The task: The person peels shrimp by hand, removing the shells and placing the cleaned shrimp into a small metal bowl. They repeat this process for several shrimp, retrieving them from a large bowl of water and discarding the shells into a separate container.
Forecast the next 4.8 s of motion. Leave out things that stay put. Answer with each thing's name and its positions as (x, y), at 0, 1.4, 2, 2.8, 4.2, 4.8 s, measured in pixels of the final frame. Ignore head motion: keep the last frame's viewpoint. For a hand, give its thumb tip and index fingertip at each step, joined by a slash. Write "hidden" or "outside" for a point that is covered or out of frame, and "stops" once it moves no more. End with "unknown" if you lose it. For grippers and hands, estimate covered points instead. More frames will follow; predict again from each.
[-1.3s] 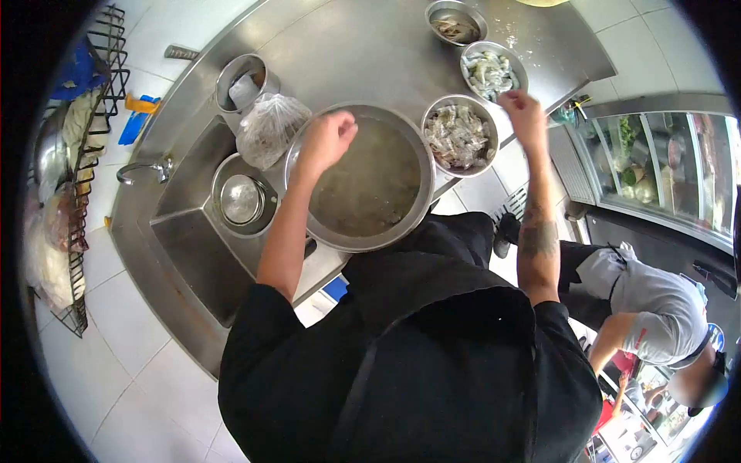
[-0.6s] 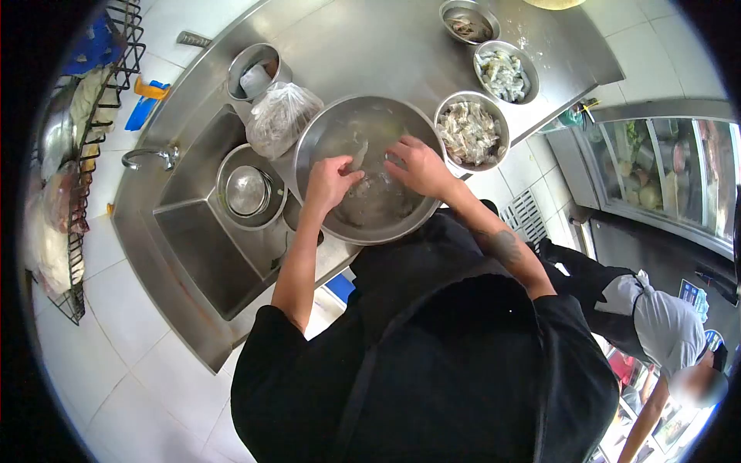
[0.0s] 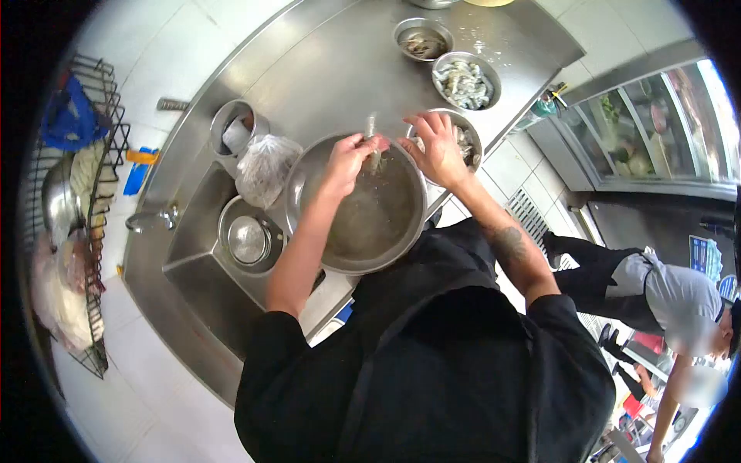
raw gray shrimp: (374, 148) (425, 130) (420, 136) (425, 139) (445, 148) (466, 151)
left hand: (375, 137)/(381, 135) (424, 128)/(427, 123) (420, 127)/(414, 122) (423, 136)/(421, 131) (437, 153)/(432, 150) (441, 143)/(429, 144)
right hand: (400, 145)/(403, 126) (448, 143)/(452, 143) (445, 138)/(446, 148) (457, 140)/(456, 142) (452, 147)/(453, 149) (472, 156)/(471, 156)

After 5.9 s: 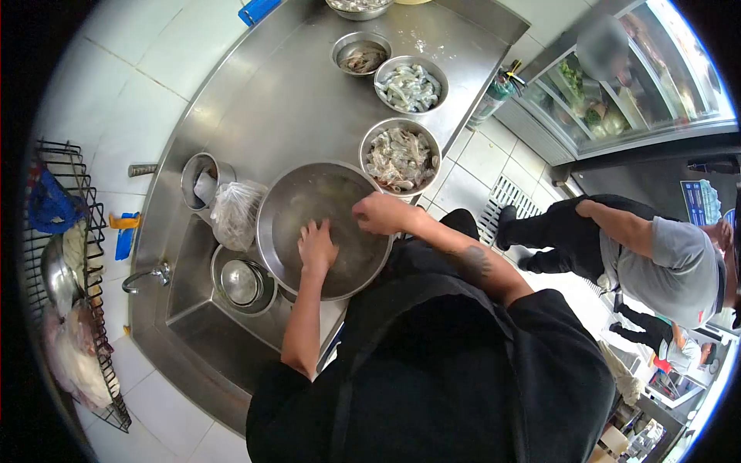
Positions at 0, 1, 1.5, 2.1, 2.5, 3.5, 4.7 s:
raw gray shrimp: hidden (307, 211) (318, 202) (325, 194) (328, 179) (353, 168) (353, 168)
left hand: (335, 241)/(326, 218) (299, 210)/(296, 204) (325, 216)/(320, 210) (317, 194)/(317, 184) (326, 184)/(326, 172) (350, 167)/(348, 162) (347, 168)/(342, 168)
right hand: (363, 216)/(361, 213) (323, 216)/(330, 204) (321, 200)/(320, 209) (322, 199)/(331, 200) (332, 181)/(338, 184) (364, 169)/(367, 166) (381, 146)/(379, 149)

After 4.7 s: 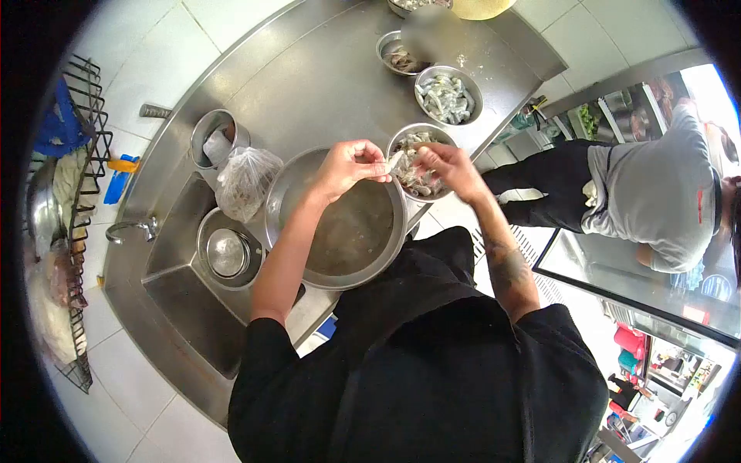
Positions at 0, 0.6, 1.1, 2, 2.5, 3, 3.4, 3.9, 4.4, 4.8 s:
raw gray shrimp: (393, 163) (406, 184) (412, 182) (469, 119) hidden hidden hidden hidden hidden hidden
raw gray shrimp: hidden hidden hidden hidden hidden (333, 192) (368, 153) (418, 149) (410, 160) (415, 146)
left hand: (386, 162)/(381, 160) (404, 181)/(398, 178) (410, 189)/(405, 185) (387, 135)/(385, 116) (342, 220)/(345, 207) (333, 198)/(328, 190) (365, 159)/(359, 147) (417, 149)/(419, 135) (409, 157)/(405, 145) (415, 149)/(417, 140)
right hand: (422, 149)/(416, 151) (408, 175)/(407, 178) (412, 176)/(412, 179) (469, 117)/(474, 107) (359, 215)/(364, 209) (348, 198)/(348, 191) (374, 162)/(376, 161) (424, 148)/(423, 155) (426, 175)/(433, 170) (421, 166)/(421, 161)

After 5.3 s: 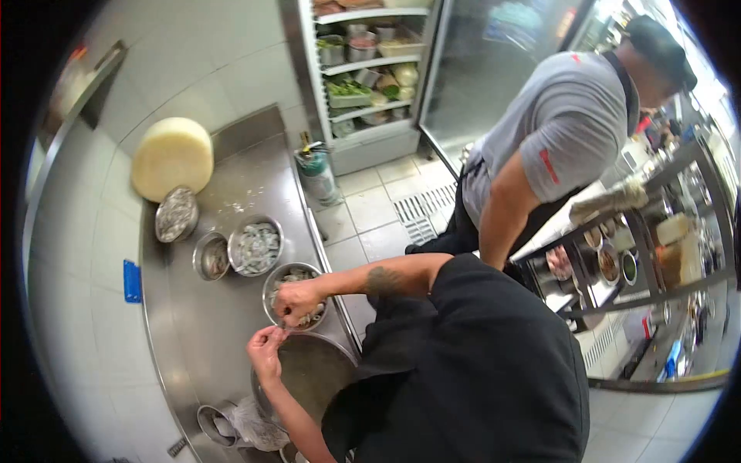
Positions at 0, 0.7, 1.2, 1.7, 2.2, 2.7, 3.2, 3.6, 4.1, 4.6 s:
raw gray shrimp: (285, 329) (282, 319) (274, 323) (288, 320) (289, 321) (288, 277) hidden hidden hidden hidden
raw gray shrimp: hidden hidden hidden hidden hidden hidden hidden (297, 394) (275, 355) (267, 337)
left hand: (276, 327)/(274, 325) (271, 324)/(271, 321) (270, 326)/(269, 324) (289, 323)/(279, 316) (293, 326)/(283, 332) (286, 323)/(275, 313) (320, 387)/(308, 385) (298, 389)/(286, 386) (268, 353)/(253, 348) (264, 338)/(259, 332)
right hand: (292, 320)/(294, 313) (286, 307)/(286, 301) (282, 295)/(286, 288) (284, 310)/(287, 312) (283, 312)/(288, 315) (274, 271)/(278, 272) (291, 325)/(290, 320) (303, 370)/(301, 366) (279, 368)/(285, 361) (260, 332)/(264, 333)

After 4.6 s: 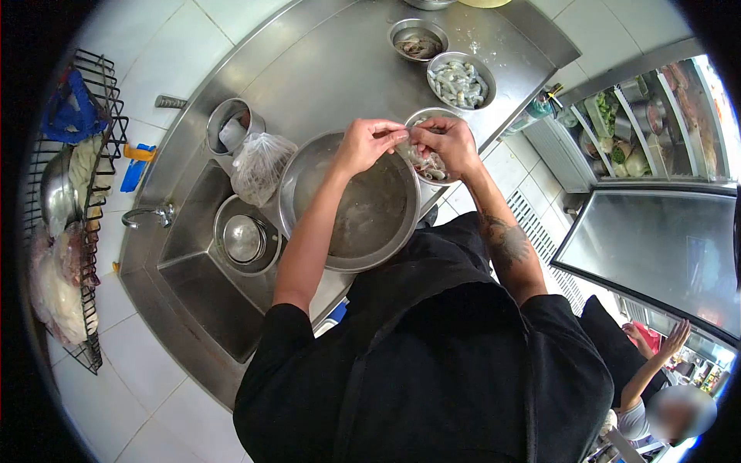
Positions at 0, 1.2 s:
right hand: (413, 131)/(411, 134) (431, 144)/(431, 141)

